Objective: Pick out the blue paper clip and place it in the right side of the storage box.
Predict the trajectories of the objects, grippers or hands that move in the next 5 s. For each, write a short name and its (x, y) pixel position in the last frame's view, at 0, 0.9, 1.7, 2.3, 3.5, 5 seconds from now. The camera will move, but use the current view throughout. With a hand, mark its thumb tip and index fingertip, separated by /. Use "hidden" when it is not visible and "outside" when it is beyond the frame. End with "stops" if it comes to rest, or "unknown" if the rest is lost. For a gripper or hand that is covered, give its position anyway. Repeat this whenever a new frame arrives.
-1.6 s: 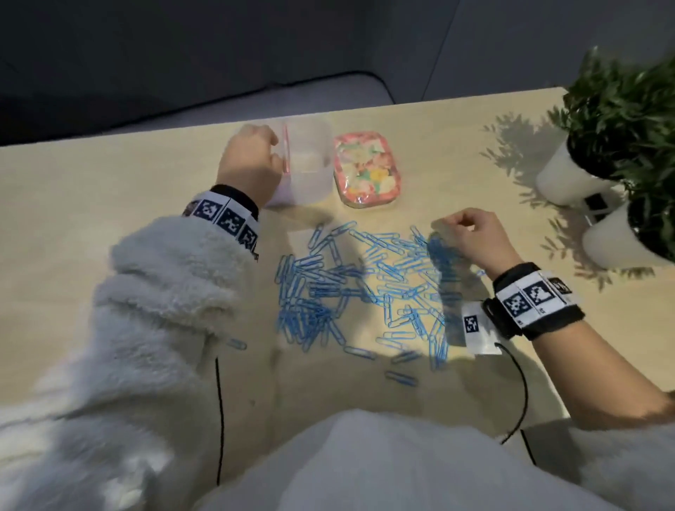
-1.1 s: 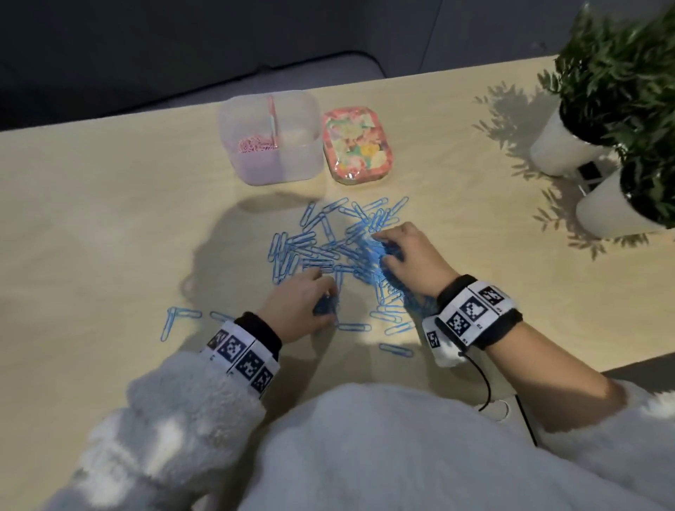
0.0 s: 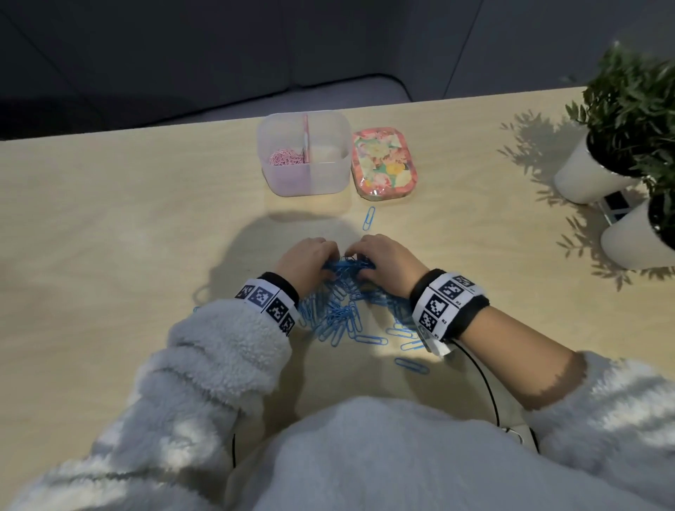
pile of blue paper clips: (346, 287) (372, 297) (372, 297) (361, 299) (379, 305) (338, 306)
left hand: (331, 274)/(332, 259) (314, 219)/(315, 214) (347, 182)/(347, 187) (332, 259)/(339, 255) (324, 263)/(325, 260) (245, 320)/(246, 313)
right hand: (359, 275)/(348, 257) (328, 138)/(337, 135) (372, 222)/(367, 230) (383, 259)/(370, 255) (350, 164)/(360, 162) (285, 310)/(278, 285)

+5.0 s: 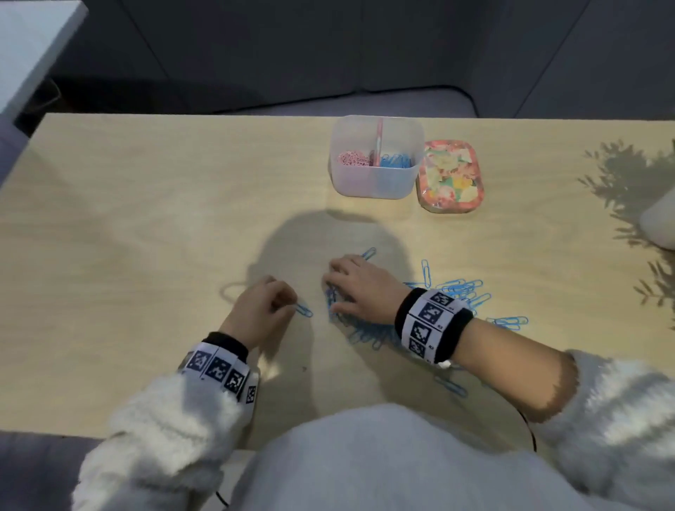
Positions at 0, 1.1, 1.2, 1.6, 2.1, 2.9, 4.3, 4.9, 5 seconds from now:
pile of blue paper clips: (385, 311) (362, 310) (359, 307) (378, 302) (434, 315) (434, 315) (379, 291) (447, 313) (447, 313)
left hand: (293, 307)/(294, 301) (357, 323)/(339, 281) (352, 315)/(348, 285) (347, 293)/(354, 286) (355, 255)/(363, 249) (392, 174)/(391, 177) (358, 287)/(370, 268) (360, 276)/(368, 266) (363, 261)/(370, 253)
right hand: (332, 305)/(329, 279) (367, 344)/(357, 289) (366, 319)/(357, 288) (389, 283)/(380, 281) (404, 134)/(403, 131) (429, 202)/(413, 204) (391, 285)/(383, 282) (419, 162)/(418, 158) (415, 149)/(416, 146)

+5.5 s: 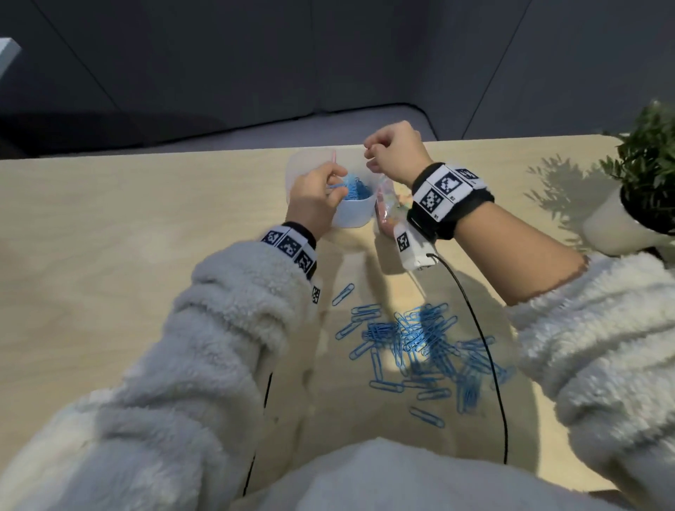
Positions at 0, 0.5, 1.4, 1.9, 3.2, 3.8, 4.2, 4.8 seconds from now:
pile of blue paper clips: (417, 342) (417, 342) (395, 342) (375, 319) (368, 322) (367, 328) stops
left hand: (342, 191)/(344, 181) (353, 214)/(356, 217) (383, 399)/(355, 310) (362, 334)/(344, 274) (345, 303)/(346, 297) (344, 280)/(344, 279) (340, 181)/(345, 180) (368, 249)/(367, 236)
right hand: (380, 148)/(367, 153) (432, 263)/(424, 262) (433, 438)/(430, 345) (418, 303)/(418, 277) (394, 303)/(387, 301) (367, 174)/(367, 176) (406, 188)/(399, 196) (453, 318)/(454, 310)

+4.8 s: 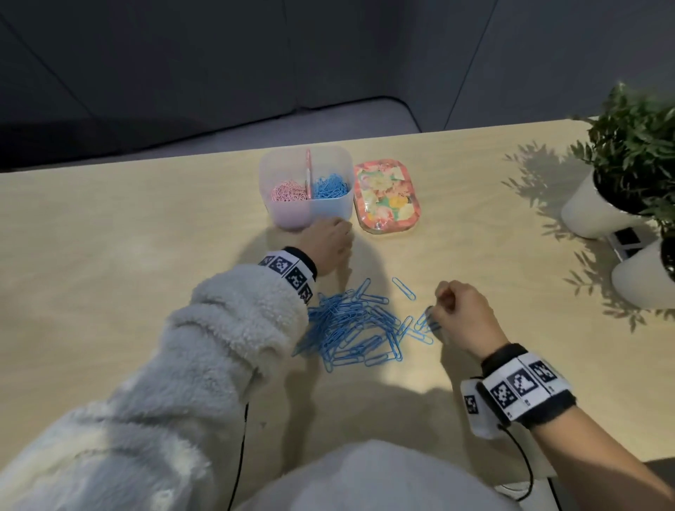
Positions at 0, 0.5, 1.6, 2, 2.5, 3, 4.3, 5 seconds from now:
left hand: (348, 247)/(346, 233) (345, 311)/(338, 265) (325, 304)/(326, 289) (327, 269)/(327, 254) (334, 169)/(328, 154) (325, 253)/(323, 245) (320, 320)/(327, 314) (320, 279)/(325, 277)
right hand: (436, 310)/(436, 303) (385, 311)/(402, 277) (365, 246)/(382, 249) (334, 176)/(343, 172) (389, 233)/(380, 236) (401, 370)/(417, 305) (356, 314)/(345, 311) (333, 174)/(331, 174)

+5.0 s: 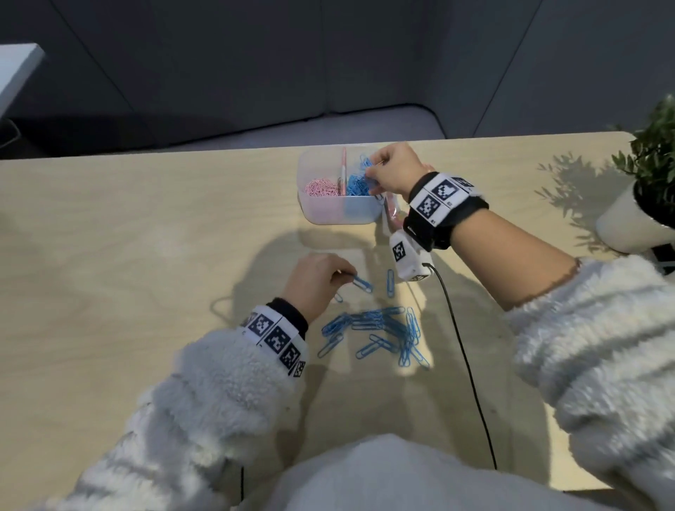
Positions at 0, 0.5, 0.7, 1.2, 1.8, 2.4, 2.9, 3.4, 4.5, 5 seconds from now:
pile of blue paper clips: (374, 332) (374, 332) (374, 332) (374, 332) (365, 325) (361, 323) (375, 327) (375, 327) (375, 327) (386, 342)
left hand: (350, 273)/(355, 271) (356, 170)/(359, 171) (367, 168)/(371, 174) (340, 305)/(333, 297) (365, 368)/(334, 318) (348, 328)/(349, 319) (348, 310)/(343, 303) (354, 232)/(352, 226) (337, 355)/(338, 323) (373, 368)/(363, 309)
right hand: (368, 173)/(367, 173) (421, 179)/(406, 174) (435, 225)/(422, 224) (417, 363)/(418, 309) (370, 315)/(391, 286) (372, 319)/(366, 315) (390, 224)/(393, 227) (367, 155)/(363, 159) (373, 294)/(374, 292) (404, 380)/(394, 316)

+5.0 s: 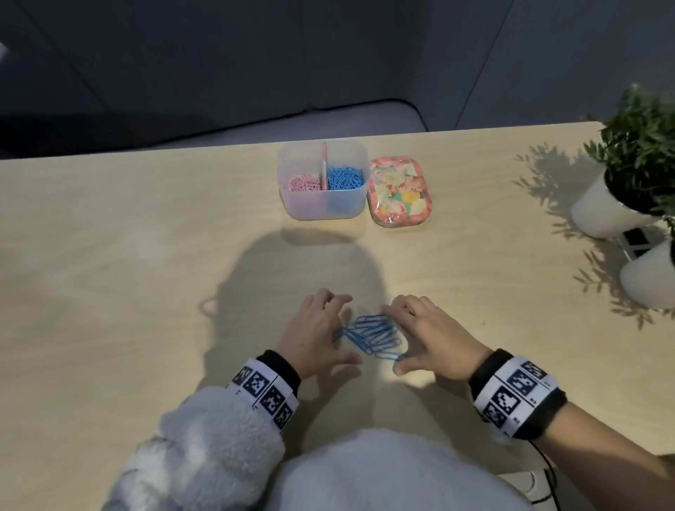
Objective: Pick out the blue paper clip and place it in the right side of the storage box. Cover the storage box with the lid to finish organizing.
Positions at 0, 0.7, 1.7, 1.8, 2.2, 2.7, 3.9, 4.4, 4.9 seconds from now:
translucent storage box: (323, 179) (323, 179) (323, 179) (323, 179) (323, 179) (323, 179) (323, 182) (329, 195) (328, 206)
pink floral lid: (399, 191) (399, 191) (399, 191) (399, 191) (399, 191) (399, 191) (388, 184) (403, 173) (337, 164)
pile of blue paper clips: (372, 335) (363, 326) (356, 322) (354, 322) (352, 322) (333, 196) (344, 180) (348, 193) hidden
left hand: (360, 361)/(349, 303) (345, 322)/(342, 320) (334, 312)/(338, 313) (333, 313)/(339, 313) (338, 314)/(340, 311) (330, 207)/(328, 203) (282, 174)/(290, 170) (284, 192)/(294, 181) (284, 191)/(296, 192)
right hand: (392, 371)/(379, 309) (385, 324)/(384, 322) (360, 161)/(354, 166) (369, 219)/(365, 223) (396, 338)/(394, 331) (331, 341)/(319, 336) (399, 165)/(403, 162) (414, 178)/(438, 154) (367, 141)/(371, 134)

